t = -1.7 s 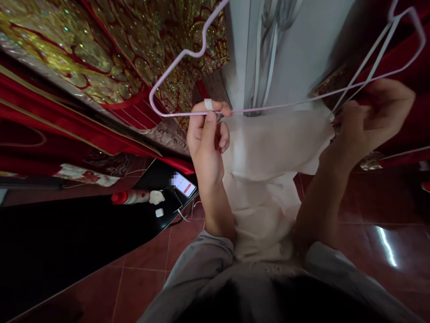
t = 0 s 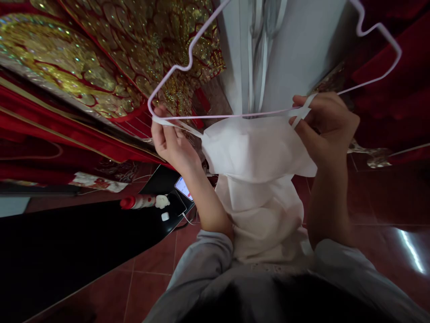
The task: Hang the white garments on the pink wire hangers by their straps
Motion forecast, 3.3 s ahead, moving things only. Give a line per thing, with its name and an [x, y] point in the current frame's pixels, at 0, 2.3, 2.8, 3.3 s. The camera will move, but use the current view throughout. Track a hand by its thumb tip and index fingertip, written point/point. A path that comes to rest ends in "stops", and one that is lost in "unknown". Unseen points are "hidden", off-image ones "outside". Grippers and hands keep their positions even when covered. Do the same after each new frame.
white dress with straps: [259, 179] [266, 181] [268, 182] [264, 182]
pink wire hanger: [275, 112] [281, 109] [285, 109] [284, 108]
left hand: [165, 120]/[165, 114] [192, 106]/[198, 109] [191, 107]/[198, 110] [196, 106]/[204, 111]
right hand: [289, 122]/[295, 103] [372, 59]/[373, 23] [371, 53]/[377, 18] [297, 101]/[306, 70]

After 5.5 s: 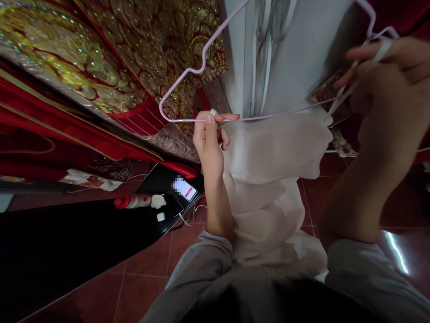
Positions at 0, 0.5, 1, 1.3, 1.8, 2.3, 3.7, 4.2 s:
pink wire hanger: [286, 112] [291, 113] [295, 110] [289, 111] [290, 112] [286, 113] [288, 110] [277, 117]
left hand: [207, 113]/[220, 126] [208, 111]/[219, 123] [213, 112]/[224, 125] [188, 119]/[191, 111] [204, 96]/[197, 97] [178, 86]/[157, 78] [206, 107]/[206, 112] [220, 125]/[227, 128]

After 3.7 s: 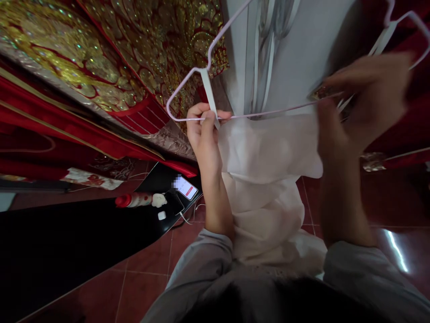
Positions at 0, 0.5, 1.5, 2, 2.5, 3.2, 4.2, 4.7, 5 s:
pink wire hanger: [292, 108] [280, 115] [290, 110] [289, 111] [295, 108] [296, 112] [291, 110] [290, 105] [293, 108]
left hand: [208, 104]/[207, 110] [223, 123]/[229, 126] [205, 112]/[218, 122] [207, 113]/[218, 123] [210, 113]/[221, 122] [176, 117]/[164, 103] [218, 106]/[214, 113] [211, 105]/[216, 111] [211, 105]/[213, 112]

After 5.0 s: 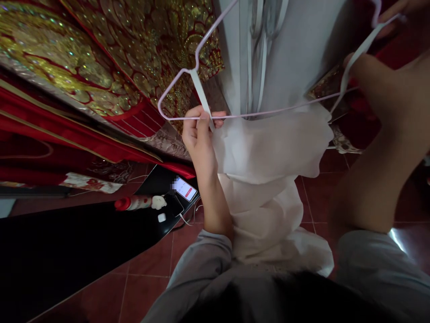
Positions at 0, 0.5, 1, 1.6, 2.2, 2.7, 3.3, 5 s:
white dress with straps: [265, 181] [258, 182] [258, 181] [258, 182] [265, 179] [264, 181] [255, 184] [267, 180]
pink wire hanger: [286, 109] [272, 114] [270, 115] [268, 117] [279, 110] [285, 109] [279, 111] [285, 109]
left hand: [205, 107]/[207, 113] [204, 116]/[210, 122] [100, 94]/[133, 59] [197, 113]/[206, 118] [202, 115]/[211, 121] [203, 116]/[212, 120] [161, 117]/[147, 109] [202, 107]/[200, 109]
right hand: [357, 67]/[374, 12] [265, 136]/[264, 116] [269, 136]/[265, 116] [271, 138]/[268, 116] [339, 81]/[330, 60] [383, 92]/[403, 66] [285, 117]/[285, 112] [343, 67]/[358, 41]

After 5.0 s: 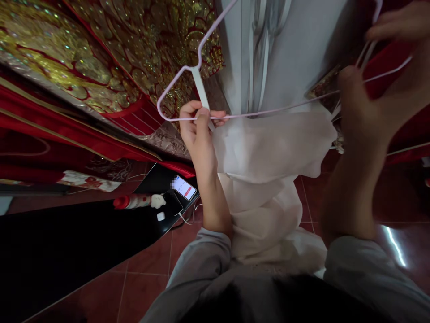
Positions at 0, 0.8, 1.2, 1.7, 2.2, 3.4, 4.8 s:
white dress with straps: [267, 179] [256, 182] [256, 181] [267, 180] [263, 180] [256, 183] [263, 181]
pink wire hanger: [286, 108] [272, 113] [270, 111] [280, 108] [284, 107] [285, 110] [289, 108]
left hand: [201, 105]/[200, 107] [120, 80]/[142, 60] [195, 109]/[208, 117] [203, 107]/[214, 120] [204, 107]/[215, 119] [227, 122]/[206, 68] [198, 113]/[196, 117]
right hand: [346, 65]/[362, 38] [266, 135]/[262, 117] [266, 136]/[263, 116] [341, 86]/[336, 64] [387, 98]/[407, 65] [277, 125]/[283, 111] [297, 114]/[311, 81]

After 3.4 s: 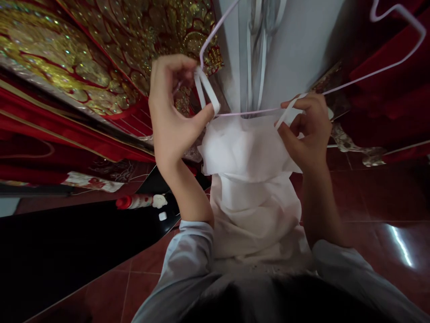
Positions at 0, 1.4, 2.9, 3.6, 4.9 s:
white dress with straps: [254, 182] [262, 180] [261, 179] [262, 180] [263, 182]
pink wire hanger: [282, 109] [286, 106] [267, 111] [265, 110] [284, 106]
left hand: [224, 122]/[202, 69] [196, 114]/[194, 118] [184, 108]/[206, 121] [187, 109]/[207, 122] [195, 109]/[213, 123]
right hand: [275, 124]/[281, 110] [295, 113]/[307, 79] [325, 99]/[325, 74] [319, 99]/[301, 83] unknown

